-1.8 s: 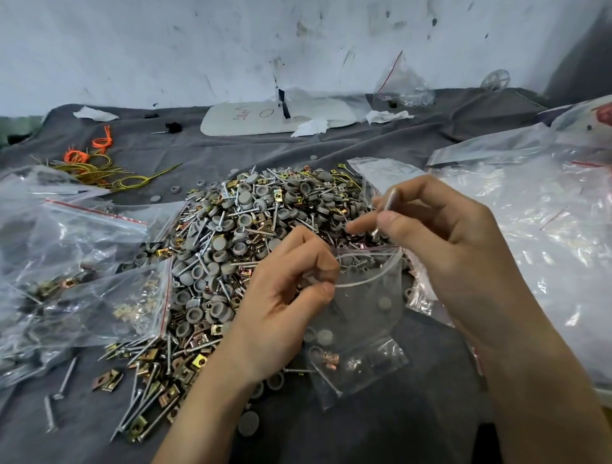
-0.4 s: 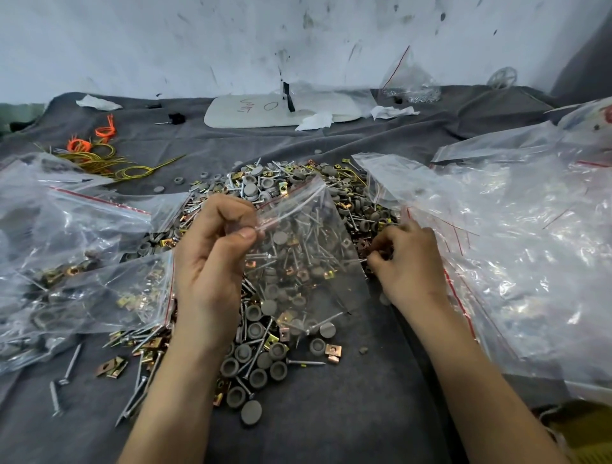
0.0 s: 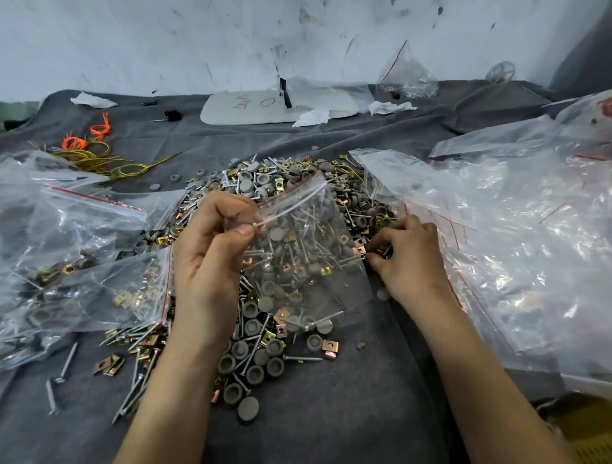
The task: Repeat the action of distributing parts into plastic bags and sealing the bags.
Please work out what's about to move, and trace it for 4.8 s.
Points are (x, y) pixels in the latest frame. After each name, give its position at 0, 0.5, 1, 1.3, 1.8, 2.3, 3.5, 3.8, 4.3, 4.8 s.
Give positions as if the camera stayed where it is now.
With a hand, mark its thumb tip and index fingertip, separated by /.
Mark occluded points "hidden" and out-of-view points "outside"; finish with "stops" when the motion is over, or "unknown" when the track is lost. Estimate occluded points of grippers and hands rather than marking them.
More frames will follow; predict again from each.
small clear zip bag: (308, 255) (311, 259) (342, 271) (335, 258) (278, 228) (277, 230) (280, 227) (284, 228) (332, 245) (327, 243)
silver screw: hidden (377, 209) (369, 212) (330, 308) hidden hidden hidden hidden hidden hidden
left hand: (249, 232)/(263, 221) (258, 230)/(277, 223) (315, 238)/(325, 244) (292, 233)/(307, 237) (204, 208)/(221, 205) (209, 206)/(225, 195) (220, 208)/(240, 201) (223, 209)/(240, 203) (300, 230)/(315, 231) (288, 230)/(307, 229)
right hand: (366, 251)/(366, 243) (382, 215)/(385, 211) (380, 198)/(374, 186) (397, 183)/(385, 172) (360, 257)/(350, 250) (366, 238)/(364, 237) (330, 261)/(338, 255) (333, 255)/(340, 257) (386, 175)/(387, 171) (392, 184)/(385, 168)

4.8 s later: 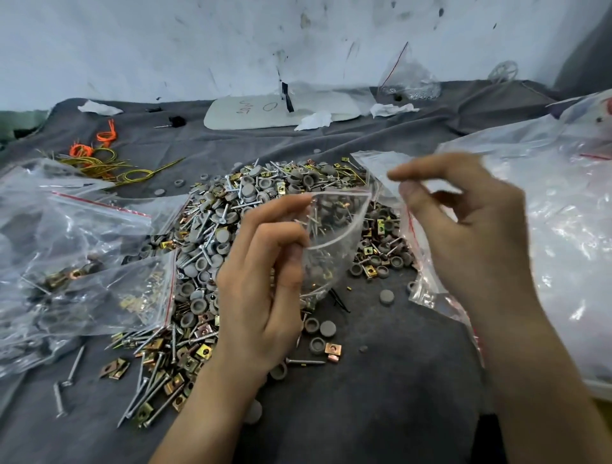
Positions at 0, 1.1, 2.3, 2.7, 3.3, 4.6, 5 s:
small clear zip bag: (327, 247) (327, 245) (300, 259) (353, 306) (353, 286) (353, 285) (341, 281)
left hand: (289, 234)/(308, 233) (290, 241)/(305, 238) (268, 212)/(267, 205) (323, 259)/(327, 258) (322, 245)/(342, 245) (319, 241)/(337, 244) (305, 235)/(324, 235)
right hand: (392, 187)/(385, 171) (375, 187)/(369, 162) (375, 272)/(370, 265) (385, 243)/(383, 222) (421, 180)/(403, 188) (414, 174)/(409, 178) (372, 272)/(372, 268)

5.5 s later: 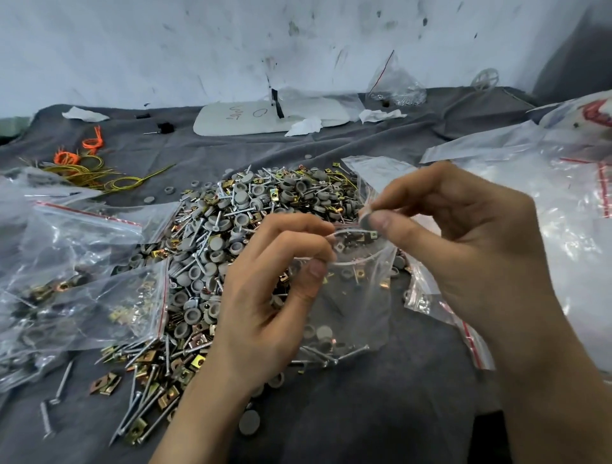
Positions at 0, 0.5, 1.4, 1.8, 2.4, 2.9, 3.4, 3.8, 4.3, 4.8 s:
small clear zip bag: (344, 297) (343, 289) (348, 298) (326, 279) (324, 277) (329, 276) (315, 270) (316, 272) (330, 282) (313, 269)
brass clip nut: (384, 282) (384, 282) (384, 282) (384, 282) (384, 282) (384, 282) (384, 282) (384, 282) (384, 282) (382, 250)
left hand: (315, 249)/(333, 253) (307, 245)/(325, 249) (321, 255)/(337, 255) (286, 236)/(301, 234) (286, 240)/(301, 238) (288, 240)/(305, 236) (272, 236)/(289, 232) (273, 237)/(290, 233) (295, 240)/(311, 242) (268, 234)/(281, 234)
right hand: (361, 215)/(372, 201) (386, 268)/(380, 264) (368, 237)/(363, 224) (351, 260)/(349, 254) (382, 210)/(384, 201) (388, 191)/(382, 192) (394, 262)/(383, 243) (391, 239)/(383, 231) (366, 202)/(350, 182) (380, 295)/(375, 286)

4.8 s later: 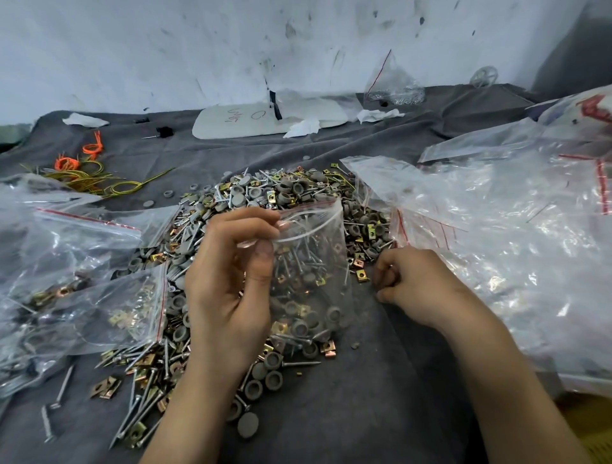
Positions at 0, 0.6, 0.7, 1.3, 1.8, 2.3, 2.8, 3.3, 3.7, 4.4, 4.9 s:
small clear zip bag: (308, 271) (324, 279) (326, 280) (329, 279) (324, 279) (334, 284) (334, 283) (322, 278) (326, 280) (323, 279) (313, 277)
brass clip nut: (378, 259) (372, 220) (372, 214) (333, 317) (336, 315) (342, 314) (346, 316) (347, 313) (345, 314) (341, 315) (337, 313)
brass clip nut: (361, 275) (361, 275) (361, 275) (361, 275) (373, 246) (394, 196) (328, 327) (328, 325) (327, 325) (322, 328) (319, 327)
left hand: (262, 237)/(275, 236) (285, 244)/(298, 239) (291, 245)/(303, 244) (295, 243)/(308, 242) (287, 243)/(302, 238) (301, 248)/(314, 247) (298, 247)/(312, 243) (280, 244)/(294, 238) (287, 246)/(301, 240) (286, 243)/(301, 236) (273, 241)/(285, 232)
right hand: (378, 295)/(372, 286) (370, 227)/(369, 208) (366, 224)/(367, 205) (388, 202)/(383, 166) (359, 276)/(359, 268) (374, 209)/(397, 195) (405, 192)/(396, 187) (355, 262)/(353, 254) (359, 212)/(367, 199) (369, 218)/(363, 219) (313, 276)/(327, 273)

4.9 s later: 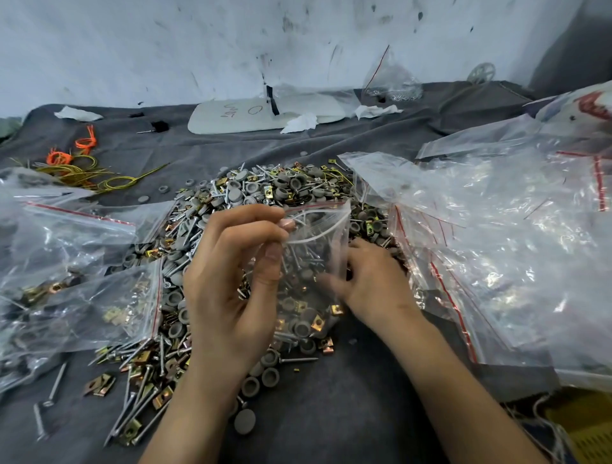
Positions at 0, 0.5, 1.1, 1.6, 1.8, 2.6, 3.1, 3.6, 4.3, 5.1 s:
small clear zip bag: (311, 273) (311, 273) (312, 273) (306, 272) (307, 272) (302, 270) (316, 280) (321, 284) (310, 275) (313, 280)
brass clip nut: hidden hidden hidden hidden hidden (366, 244) (352, 203) hidden hidden hidden
left hand: (270, 236)/(283, 227) (270, 235)/(283, 226) (270, 234)/(284, 227) (263, 233)/(277, 226) (265, 233)/(277, 226) (256, 229)/(265, 203) (279, 235)/(290, 223) (284, 238)/(294, 234) (266, 234)/(277, 227) (275, 236)/(288, 230)
right hand: (311, 273)/(325, 269) (321, 265)/(328, 265) (314, 275)/(322, 272) (347, 266)/(343, 256) (345, 270)/(343, 265) (370, 245)/(355, 234) (355, 205)/(358, 183) (348, 210)/(338, 199) (338, 287)/(334, 275) (380, 211)/(375, 204)

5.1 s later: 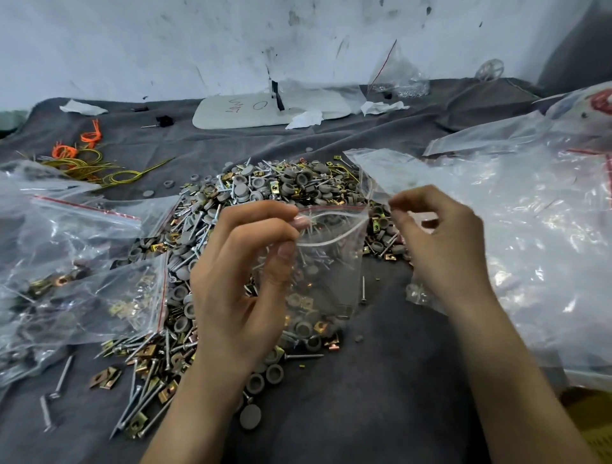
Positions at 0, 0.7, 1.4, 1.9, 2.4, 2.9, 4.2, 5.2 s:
small clear zip bag: (323, 276) (323, 275) (324, 278) (331, 280) (322, 278) (333, 280) (349, 286) (351, 293)
left hand: (285, 230)/(298, 224) (281, 232)/(294, 223) (285, 234)/(297, 225) (298, 238)/(309, 236) (280, 222)/(278, 189) (287, 227)/(252, 156) (318, 240)/(307, 239) (325, 241)/(318, 254)
right hand: (388, 208)/(383, 200) (377, 247)/(369, 226) (374, 204)/(367, 184) (339, 219)/(303, 164) (369, 232)/(361, 220) (364, 232)/(363, 228) (344, 245)/(349, 238) (340, 259)/(339, 253)

